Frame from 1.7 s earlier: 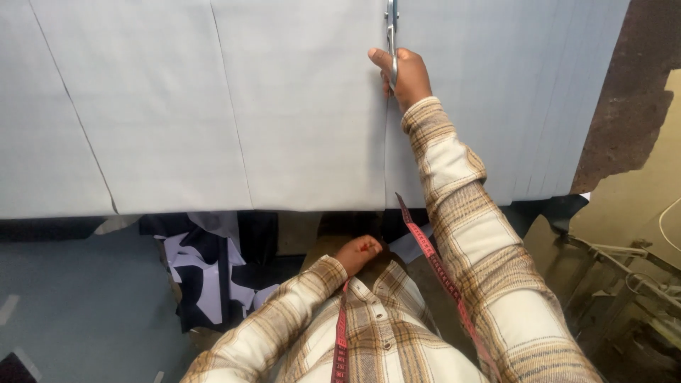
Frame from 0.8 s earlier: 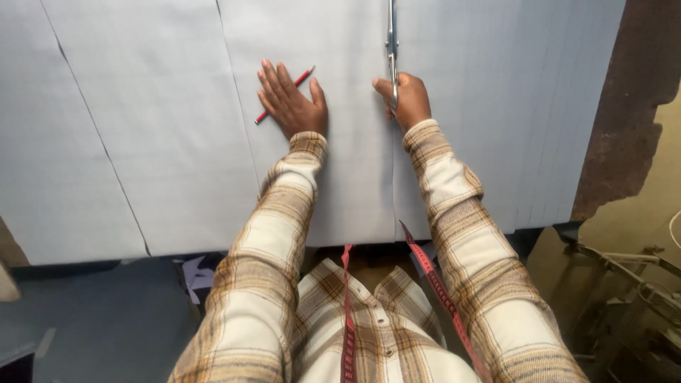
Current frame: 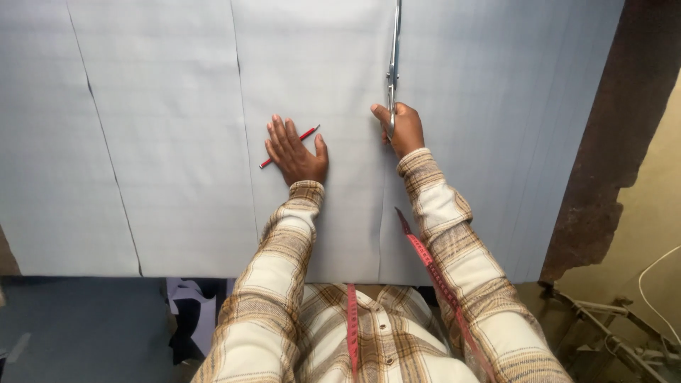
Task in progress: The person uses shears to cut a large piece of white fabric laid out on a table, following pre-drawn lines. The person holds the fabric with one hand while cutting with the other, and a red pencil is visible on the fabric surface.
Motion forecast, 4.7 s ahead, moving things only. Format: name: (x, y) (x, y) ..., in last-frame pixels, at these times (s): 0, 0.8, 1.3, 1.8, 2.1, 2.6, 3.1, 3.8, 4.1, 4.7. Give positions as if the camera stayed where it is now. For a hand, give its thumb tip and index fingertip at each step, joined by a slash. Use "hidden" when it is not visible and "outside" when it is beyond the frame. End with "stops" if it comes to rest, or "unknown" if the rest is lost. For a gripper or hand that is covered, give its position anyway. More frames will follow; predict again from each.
metal shears: (393, 78) (398, 19) (399, 7) outside outside outside (399, 146) (509, 289) (568, 324) (506, 331)
large white fabric sheet: (314, 128) (314, 128) (314, 128) (314, 128) (314, 128) (314, 128) (314, 128) (314, 128) (314, 128) (348, 206)
left hand: (319, 135)/(288, 119) (318, 137)/(288, 120) (318, 136)/(288, 119) (317, 135)/(287, 119) (317, 135)/(288, 119) (317, 133)/(288, 117) (318, 130)/(296, 116) (442, 288)/(445, 288) (468, 274)/(473, 267) (461, 263)/(469, 263)
right hand: (374, 106)/(383, 123) (377, 51)/(387, 70) (378, 41)/(392, 60) (380, 36)/(394, 50) (381, 34)/(394, 46) (384, 33)/(396, 42) (385, 174)/(392, 184) (497, 319)/(502, 325) (548, 349)/(548, 354) (508, 370)/(506, 366)

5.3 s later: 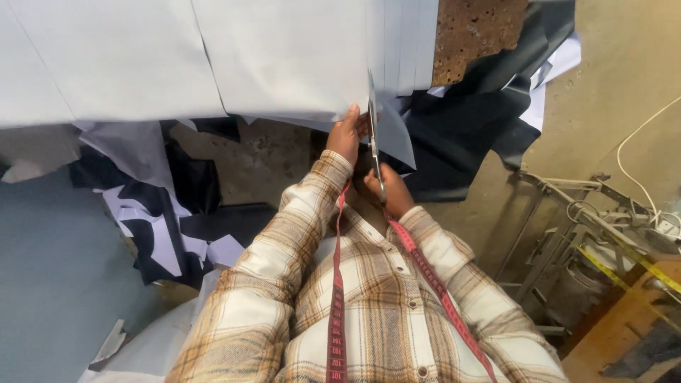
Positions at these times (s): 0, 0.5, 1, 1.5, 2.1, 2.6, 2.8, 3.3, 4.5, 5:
metal shears: (375, 145) (372, 136) (372, 134) (371, 109) (369, 81) (369, 51) (369, 49) (367, 11) outside outside
large white fabric sheet: (208, 59) (212, 60) (213, 59) (212, 60) (211, 52) (208, 47) (207, 45) (204, 34) (201, 30) (202, 51)
left hand: (359, 102)/(373, 109) (356, 103)/(376, 110) (359, 105)/(371, 111) (359, 105)/(371, 114) (359, 105)/(371, 120) (360, 102)/(371, 112) (360, 103)/(371, 113) (358, 104)/(369, 113) (360, 114)/(360, 127) (378, 74)/(375, 29)
right hand: (365, 179)/(368, 180) (355, 164)/(364, 172) (358, 161)/(367, 170) (356, 141)/(367, 150) (354, 110)/(364, 126) (357, 86)/(365, 99) (356, 86)/(366, 99) (353, 51)/(363, 66) (357, 34)/(361, 43) (362, 21)/(367, 33)

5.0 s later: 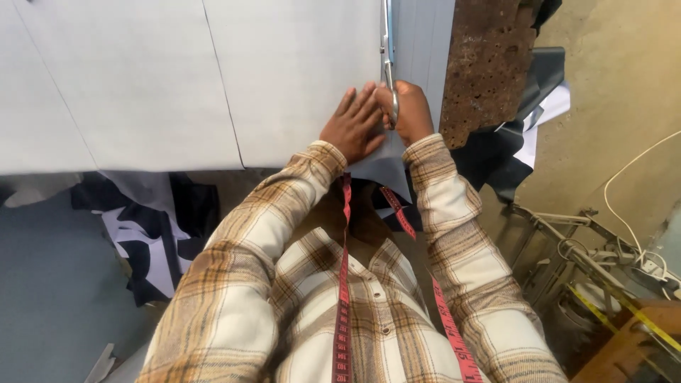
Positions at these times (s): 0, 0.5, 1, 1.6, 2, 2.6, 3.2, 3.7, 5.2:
metal shears: (387, 51) (383, 24) (383, 0) outside outside outside outside outside outside
left hand: (389, 133)/(388, 95) (392, 158)/(397, 123) (391, 156)/(399, 122) (390, 154)/(398, 119) (389, 152)/(396, 120) (390, 142)/(400, 109) (389, 138)/(401, 107) (389, 138)/(401, 108) (386, 143)/(397, 112)
right hand: (378, 92)/(382, 102) (370, 71)/(375, 82) (369, 51)/(372, 60) (371, 31)/(375, 39) (371, 10)/(375, 22) outside outside outside outside

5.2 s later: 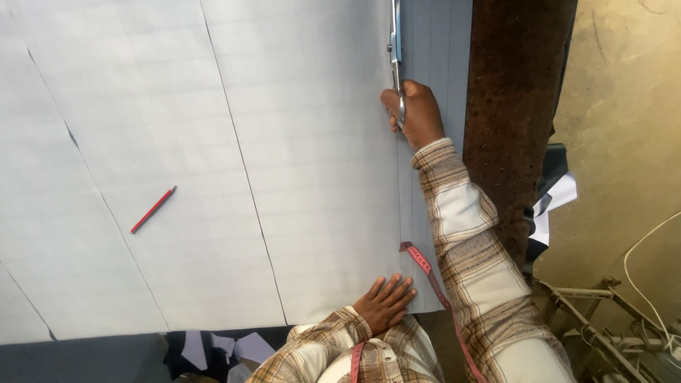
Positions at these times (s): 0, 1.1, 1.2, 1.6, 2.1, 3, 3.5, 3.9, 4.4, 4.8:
metal shears: (395, 50) (395, 24) (397, 29) (405, 169) (440, 295) (504, 365) (457, 368) (448, 363) (425, 334) (421, 327)
narrow white fabric strip: hidden hidden hidden (392, 88) (392, 88) (384, 93) (409, 182) (414, 195) (412, 202) (412, 204)
left hand: (408, 313)/(416, 291) (407, 312)/(415, 291) (408, 312)/(417, 292) (414, 320)/(417, 293) (409, 315)/(407, 308) (412, 298)/(409, 287) (421, 305)/(415, 291) (424, 319)/(421, 305) (419, 318)/(418, 309) (417, 318)/(416, 310)
right hand: (385, 96)/(395, 107) (387, 75)/(401, 81) (387, 82)/(398, 87) (396, 211)/(406, 214) (438, 323)/(446, 322) outside outside outside (416, 363)/(420, 358) (412, 351)/(417, 351)

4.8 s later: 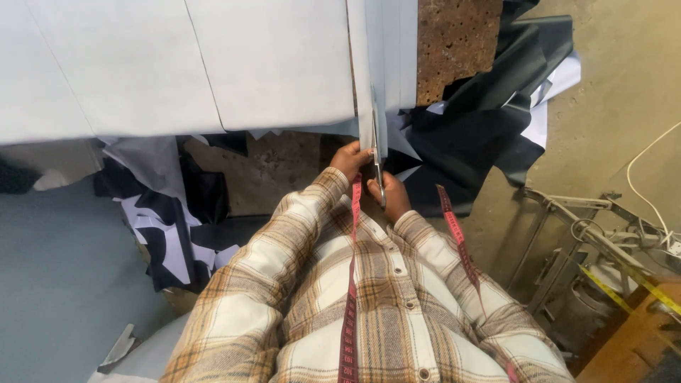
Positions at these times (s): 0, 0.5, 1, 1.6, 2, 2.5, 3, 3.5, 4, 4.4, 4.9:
metal shears: (377, 154) (375, 136) (373, 118) (370, 88) (369, 64) (362, 62) (370, 58) (366, 30) outside outside outside
narrow white fabric strip: (385, 60) (387, 59) (389, 56) (390, 53) outside outside outside (397, 0) (401, 8) (399, 8) outside
left hand: (374, 152)/(375, 145) (373, 151)/(374, 145) (371, 149)/(372, 143) (371, 153)/(371, 146) (373, 150)/(373, 145) (369, 131)/(369, 124) (379, 129)/(376, 139) (374, 130)/(371, 139) stops
right hand: (365, 179)/(372, 185) (364, 167)/(371, 175) (361, 149)/(368, 158) (360, 123)/(367, 132) (359, 96)/(367, 109) (356, 99)/(364, 112) (359, 100)/(365, 109) (356, 70)/(362, 80) (352, 36)/(359, 47) (349, 28)/(354, 38) outside

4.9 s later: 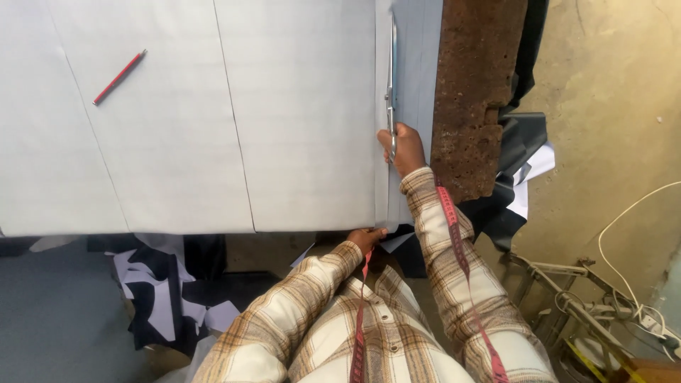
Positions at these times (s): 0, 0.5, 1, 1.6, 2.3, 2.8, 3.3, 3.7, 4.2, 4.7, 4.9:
metal shears: (390, 97) (392, 65) (392, 30) outside outside outside outside outside (395, 21) (425, 252) (423, 286)
narrow white fabric strip: (406, 106) (407, 90) (394, 123) (395, 110) (397, 102) (396, 93) (399, 85) (401, 87) (399, 125) (395, 152) (395, 160)
left hand: (387, 229)/(384, 229) (386, 230)/(377, 232) (387, 228)/(379, 234) (383, 236)/(376, 240) (388, 237)/(374, 238) (388, 238)/(372, 239) (387, 238)/(376, 233) (387, 238)/(375, 236) (392, 238)/(392, 234) (391, 225)/(385, 218) (392, 224)/(386, 216)
right hand: (380, 136)/(382, 141) (381, 108)/(384, 114) (380, 73)/(383, 80) (380, 40)/(385, 49) (381, 3)/(393, 8) outside outside outside (389, 56)/(395, 60) (424, 285)/(425, 289) (427, 320)/(428, 321)

